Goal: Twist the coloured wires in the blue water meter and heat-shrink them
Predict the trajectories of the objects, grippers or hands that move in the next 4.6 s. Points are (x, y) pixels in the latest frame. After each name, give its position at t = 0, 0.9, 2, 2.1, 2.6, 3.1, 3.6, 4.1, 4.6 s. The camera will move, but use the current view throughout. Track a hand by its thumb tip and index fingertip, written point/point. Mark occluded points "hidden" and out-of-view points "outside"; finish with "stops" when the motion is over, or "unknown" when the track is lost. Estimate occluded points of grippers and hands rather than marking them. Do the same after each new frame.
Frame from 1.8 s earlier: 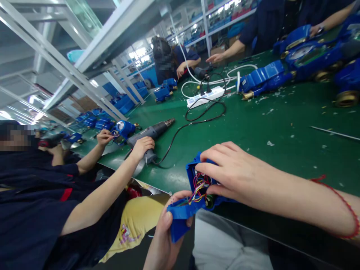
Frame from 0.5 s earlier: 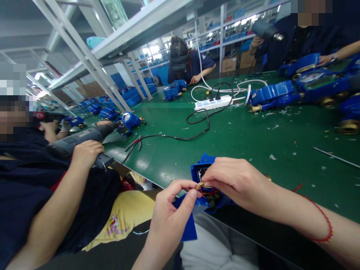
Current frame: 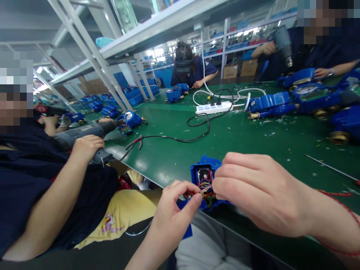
blue circuit board holder: (186, 221) (192, 235) (218, 243) stops
bunch of coloured wires: (205, 187) (204, 190) (211, 201) (211, 202) (209, 207) (207, 207) (210, 200) (210, 206) (209, 208)
left hand: (200, 194)/(201, 203) (202, 201)/(202, 211) (218, 222)/(213, 217) (218, 222)/(214, 213) (210, 216)/(211, 229) (220, 219)/(213, 216) (219, 220)/(213, 227) (219, 231)/(211, 235) (210, 223)/(212, 232)
right hand: (222, 195)/(226, 205) (227, 168)/(228, 182) (219, 226)/(220, 237) (220, 225)/(220, 240) (225, 229)/(225, 245) (216, 206)/(214, 217) (224, 192)/(220, 197) (224, 189)/(221, 192) (218, 227)/(214, 233)

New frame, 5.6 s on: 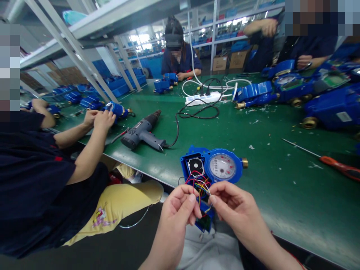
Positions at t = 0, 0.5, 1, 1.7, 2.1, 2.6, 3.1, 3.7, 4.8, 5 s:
blue circuit board holder: (205, 218) (205, 218) (205, 218) (205, 218) (205, 218) (205, 218) (205, 218) (205, 218) (187, 209) (177, 203)
bunch of coloured wires: (199, 186) (197, 186) (196, 184) (198, 190) (197, 185) (198, 185) (197, 187) (197, 187) (192, 175) (195, 176)
left hand: (198, 191)/(198, 196) (202, 190)/(196, 199) (199, 188)/(197, 202) (190, 184)/(188, 191) (208, 191)/(202, 194) (199, 188)/(199, 194) (203, 194)/(202, 203) (199, 188)/(201, 204) (183, 214)/(179, 202) (161, 192)/(169, 193)
right hand: (208, 194)/(207, 197) (204, 197)/(204, 204) (199, 190)/(199, 195) (210, 180)/(210, 190) (203, 187)/(201, 194) (209, 200)/(206, 208) (209, 199)/(209, 210) (205, 201)/(206, 210) (198, 191)/(191, 187) (203, 193)/(195, 192)

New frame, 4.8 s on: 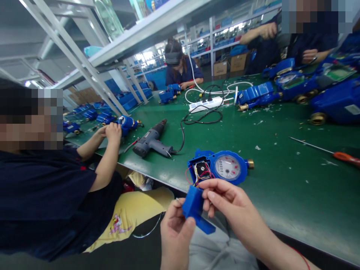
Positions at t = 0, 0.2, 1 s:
blue circuit board holder: (196, 208) (187, 204) (193, 210)
left hand: (193, 213)/(189, 203) (172, 194)/(179, 195) (186, 204)/(186, 194)
right hand: (204, 190)/(199, 188) (210, 193)/(202, 193) (208, 206)/(203, 207)

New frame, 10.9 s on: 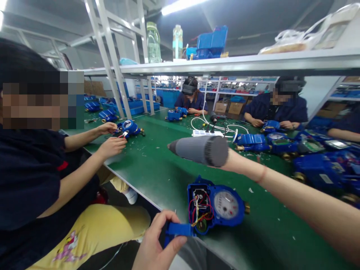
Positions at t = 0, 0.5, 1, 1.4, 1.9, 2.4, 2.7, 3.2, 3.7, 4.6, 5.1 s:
blue circuit board holder: (178, 231) (179, 240) (185, 240) (205, 253) stops
grey heat gun: hidden (177, 160) (166, 158) stops
left hand: (185, 233)/(178, 228) (181, 241)/(174, 235) (198, 244)/(199, 215) (203, 204)/(198, 216) (190, 199)/(188, 211) (187, 201)/(187, 210) (198, 211)/(196, 214) (193, 209)/(193, 219) (203, 212)/(200, 221) (209, 223)/(206, 231) (208, 219)/(204, 225)

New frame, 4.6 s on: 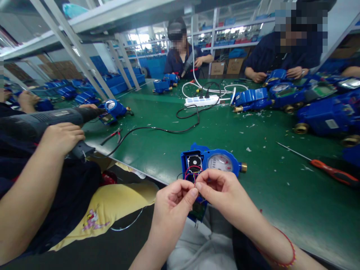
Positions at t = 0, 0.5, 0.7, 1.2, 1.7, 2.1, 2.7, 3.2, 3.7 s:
bunch of coloured wires: (194, 178) (195, 179) (195, 180) (198, 184) (196, 182) (198, 183) (197, 182) (201, 184) (202, 184)
left hand: (200, 187)/(198, 194) (200, 184)/(196, 189) (195, 181)/(193, 191) (200, 189)/(198, 190) (202, 191)/(202, 195) (202, 189)/(202, 194) (204, 193)/(204, 203) (195, 185)/(198, 191) (188, 183)/(191, 192)
right hand: (194, 183)/(195, 190) (200, 182)/(203, 190) (203, 180)/(205, 189) (210, 177)/(211, 186) (205, 189)/(205, 197) (207, 191)/(203, 198) (202, 190)/(201, 195) (209, 182)/(212, 193) (220, 173)/(221, 183)

